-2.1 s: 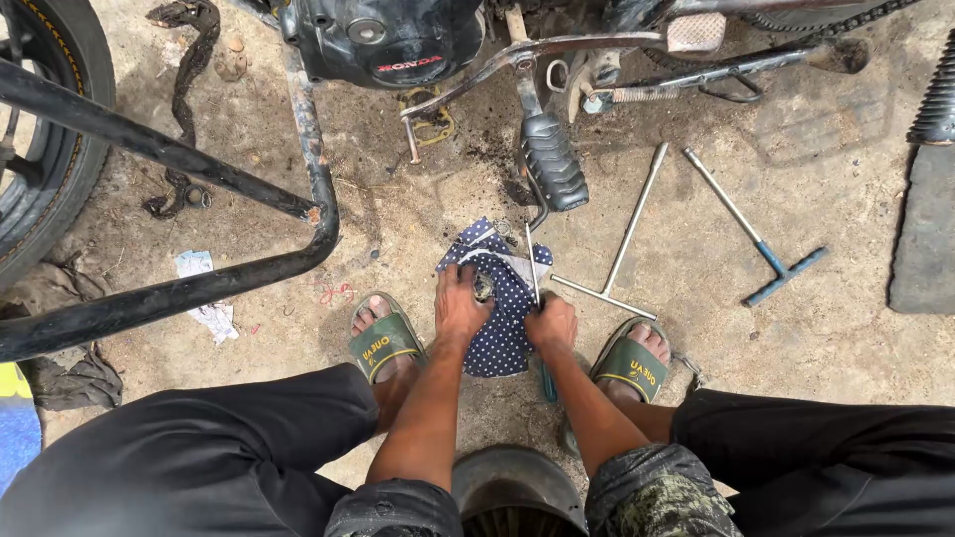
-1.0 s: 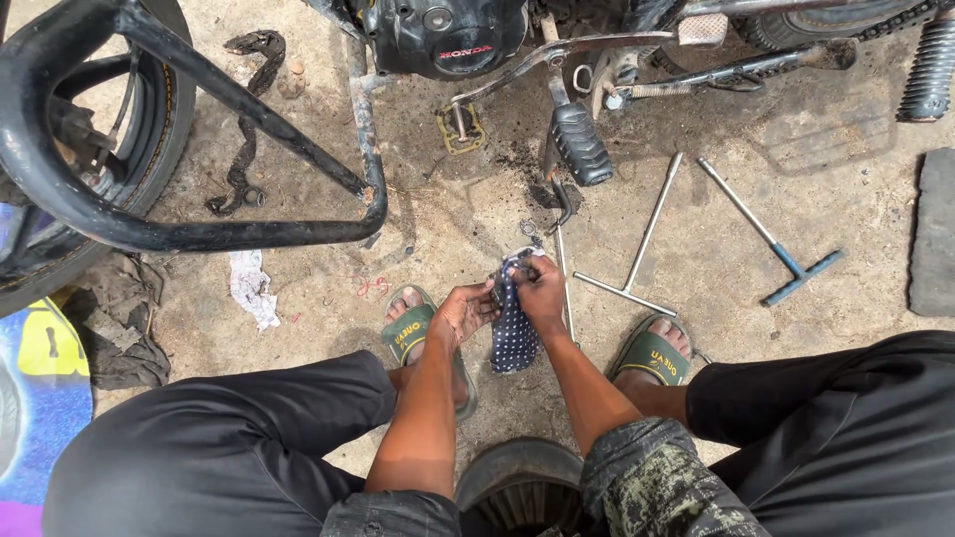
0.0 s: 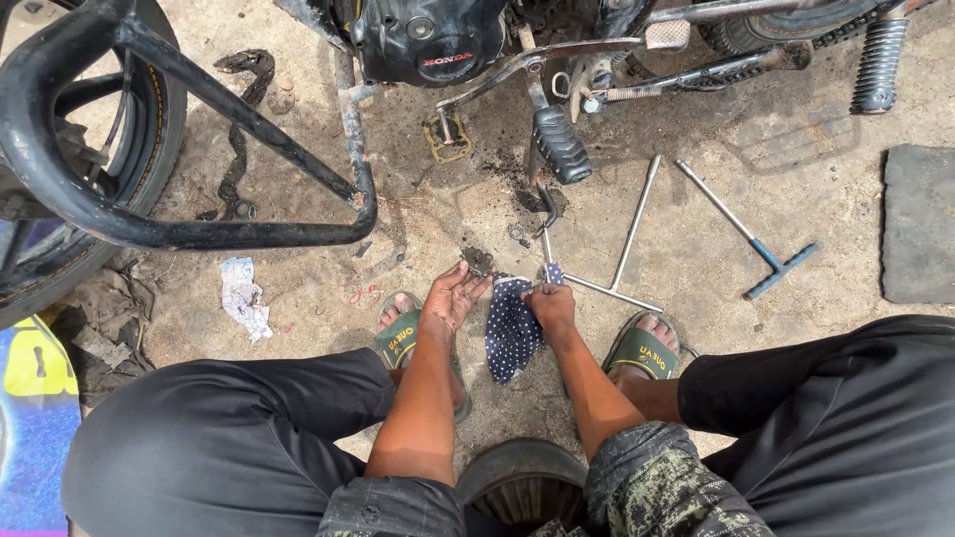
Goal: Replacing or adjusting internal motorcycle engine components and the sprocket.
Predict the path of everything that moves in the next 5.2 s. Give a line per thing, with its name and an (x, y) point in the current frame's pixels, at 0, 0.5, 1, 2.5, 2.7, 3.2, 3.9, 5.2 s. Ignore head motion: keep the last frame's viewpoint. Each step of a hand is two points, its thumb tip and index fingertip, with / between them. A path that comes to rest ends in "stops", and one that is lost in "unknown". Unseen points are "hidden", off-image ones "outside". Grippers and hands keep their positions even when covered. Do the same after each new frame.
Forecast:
navy polka-dot cloth: (512, 325) (487, 318) (501, 305) (515, 344) (512, 342) (504, 319) stops
small metal sprocket: (477, 261) (496, 270) (490, 279) (506, 275) (506, 270) (619, 220) (592, 65) (594, 61)
motorcycle drive chain: (836, 36) (836, 36) (836, 36) (836, 36) (836, 36) (836, 36) (733, 45) (721, 56)
left hand: (466, 266)/(472, 261) (481, 272)/(487, 266) (476, 265)/(494, 269) (508, 260)/(508, 268) (510, 241)/(513, 260) (537, 151)/(535, 169) (579, 17)/outside (576, 27)/outside
right hand: (522, 298)/(525, 302) (504, 282)/(505, 279) (526, 271)/(528, 268) (486, 305)/(501, 252) (485, 291)/(517, 246) (584, 222)/(610, 209) (561, 71)/(602, 39) (567, 67)/(605, 34)

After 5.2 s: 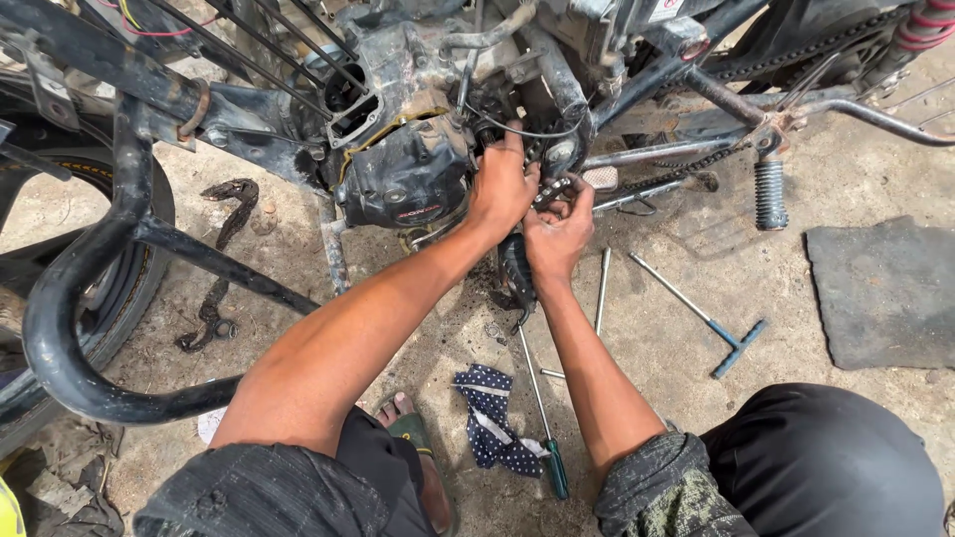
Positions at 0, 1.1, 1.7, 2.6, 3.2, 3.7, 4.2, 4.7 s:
small metal sprocket: (554, 198) (541, 193) (539, 197) (527, 179) (516, 173) (514, 175) (499, 182) (500, 169)
motorcycle drive chain: (664, 176) (670, 179) (652, 170) (641, 174) (632, 179) stops
left hand: (533, 166)/(511, 121) (500, 170)/(502, 145) (509, 186)/(488, 166) (503, 190)/(488, 168) (506, 183)/(493, 152) (491, 174)/(491, 156) (470, 173)/(494, 145) (471, 182)/(490, 138)
right hand: (529, 204)/(561, 175) (514, 191)/(553, 176) (515, 180)/(544, 186) (533, 182)/(525, 185) (524, 175)/(523, 205) (513, 212)/(520, 167) (488, 198)/(497, 174) (491, 207)/(513, 163)

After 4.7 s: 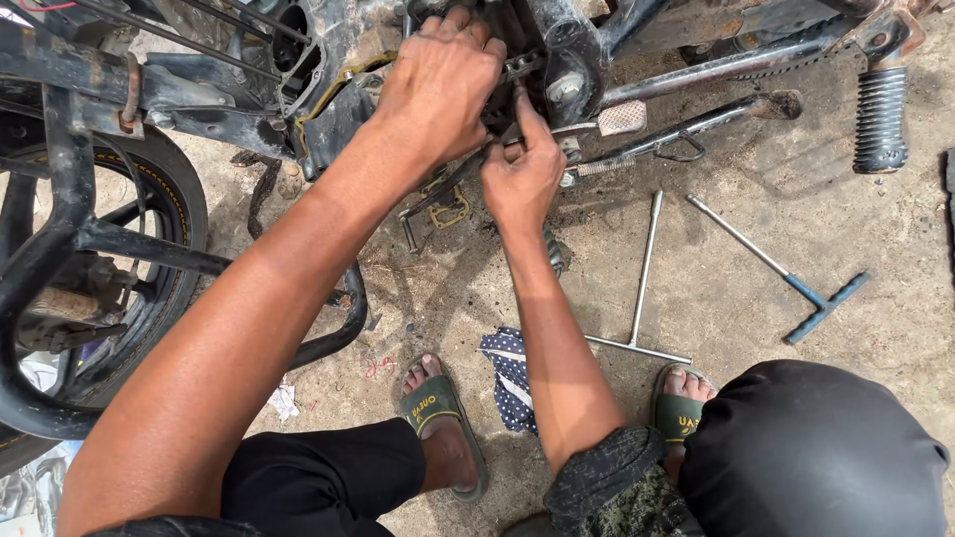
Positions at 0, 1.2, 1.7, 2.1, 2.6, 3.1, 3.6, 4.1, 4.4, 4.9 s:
navy polka-dot cloth: (512, 380) (512, 380) (512, 380) (512, 380) (512, 380) (515, 360) (509, 354) (526, 335) (529, 331) (520, 347)
small metal sprocket: (507, 97) (499, 72) (505, 48) (505, 60) hidden hidden hidden hidden (481, 76) (481, 76)
motorcycle drive chain: (701, 78) (697, 52) (704, 40) (711, 19) (723, 12) (738, 4) outside stops
small metal sprocket retainer plate: hidden hidden hidden (527, 270) (527, 270) (527, 270) (518, 256) (514, 272) (524, 292) (514, 312)
left hand: (466, 122)/(484, 55) (447, 73)/(467, 23) (440, 44)/outside (466, 37)/outside (465, 275)/(479, 265) (450, 294)/(454, 294) (500, 277)/(522, 259) (517, 278)/(511, 267) (530, 298)/(525, 283) (531, 310)/(519, 287)
right hand: (500, 151)/(524, 86) (491, 117)/(517, 69) (504, 113)/(531, 45) (515, 108)/(522, 34) (584, 268)/(591, 272) (523, 321)/(531, 319) (513, 319)/(518, 304) (550, 297)/(557, 287) (540, 287)/(541, 275) (530, 304)/(530, 288)

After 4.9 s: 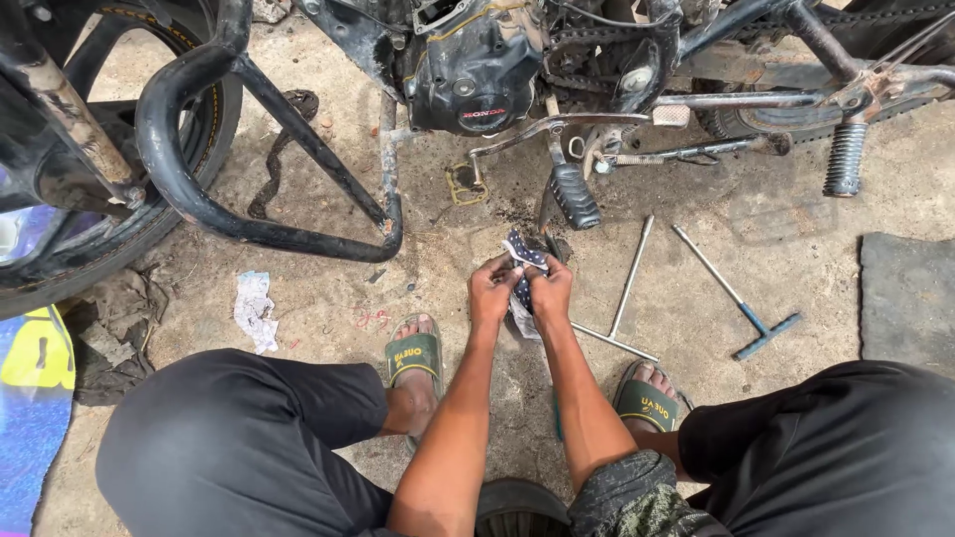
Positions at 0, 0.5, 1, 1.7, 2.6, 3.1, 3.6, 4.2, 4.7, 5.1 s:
navy polka-dot cloth: (522, 280) (523, 302) (516, 298) (527, 305) (517, 302) (522, 292) (515, 294) (511, 303) (523, 293) (514, 296)
small metal sprocket retainer plate: (512, 267) (516, 285) (513, 287) (517, 293) (502, 289) (510, 280) (505, 287) (504, 283) (521, 280) (508, 275)
left hand: (520, 274)/(513, 256) (525, 287)/(519, 270) (518, 290)/(517, 272) (523, 298)/(521, 286) (498, 282)/(492, 278) (515, 279)/(515, 273) (504, 277)/(493, 281) (488, 272)/(505, 292) (515, 273)/(524, 274) (494, 265)/(505, 272)
right hand: (524, 265)/(528, 253) (518, 277)/(518, 268) (517, 281)/(517, 280) (522, 291)/(520, 282) (511, 294)/(518, 290) (519, 284)/(518, 280) (511, 288)/(512, 281) (506, 296)/(506, 285) (528, 288)/(526, 285) (508, 290)/(507, 284)

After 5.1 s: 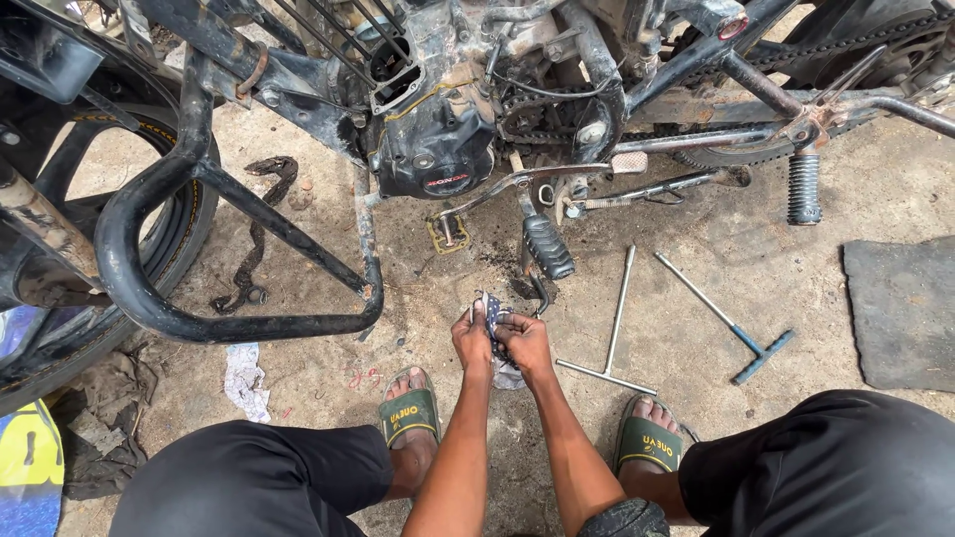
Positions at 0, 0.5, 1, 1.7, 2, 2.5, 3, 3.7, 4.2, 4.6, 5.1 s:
navy polka-dot cloth: (500, 336) (498, 336) (502, 334) (498, 332) (508, 335) (499, 330) (516, 303) (522, 296) stops
small metal sprocket retainer plate: (492, 315) (507, 312) (505, 322) (501, 320) (507, 316) (537, 307) (568, 221) (527, 132) (525, 134) stops
left hand: (478, 305)/(490, 311) (470, 311)/(486, 309) (497, 323)/(492, 307) (497, 326)/(483, 298) (505, 317)/(480, 296) (466, 317)/(455, 296) (493, 247)/(487, 231) (498, 109)/(503, 97) (502, 132)/(507, 106) (505, 137)/(514, 101) (507, 133)/(509, 98)
right hand: (495, 329)/(493, 323) (508, 315)/(510, 311) (518, 327)/(515, 310) (509, 336)/(503, 313) (514, 328)/(520, 318) (533, 310)/(535, 307) (569, 227)/(572, 218) (535, 139)/(543, 121) (528, 131)/(531, 125) stops

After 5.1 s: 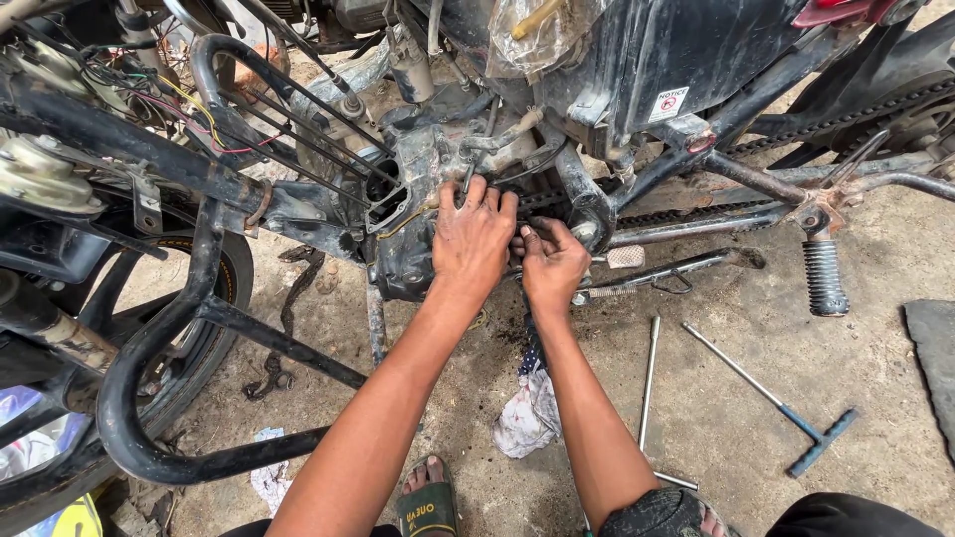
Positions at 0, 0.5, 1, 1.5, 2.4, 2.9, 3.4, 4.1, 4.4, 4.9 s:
small metal sprocket retainer plate: (521, 236) (521, 230) (522, 230) (518, 226) (511, 225) (513, 223) (509, 227) stops
left hand: (500, 237)/(499, 204) (507, 225)/(499, 202) (507, 220)/(501, 199) (513, 227)/(501, 212) (496, 229)/(486, 231) (518, 275)/(502, 236) (519, 274)/(499, 231) (518, 271)/(494, 230) stops

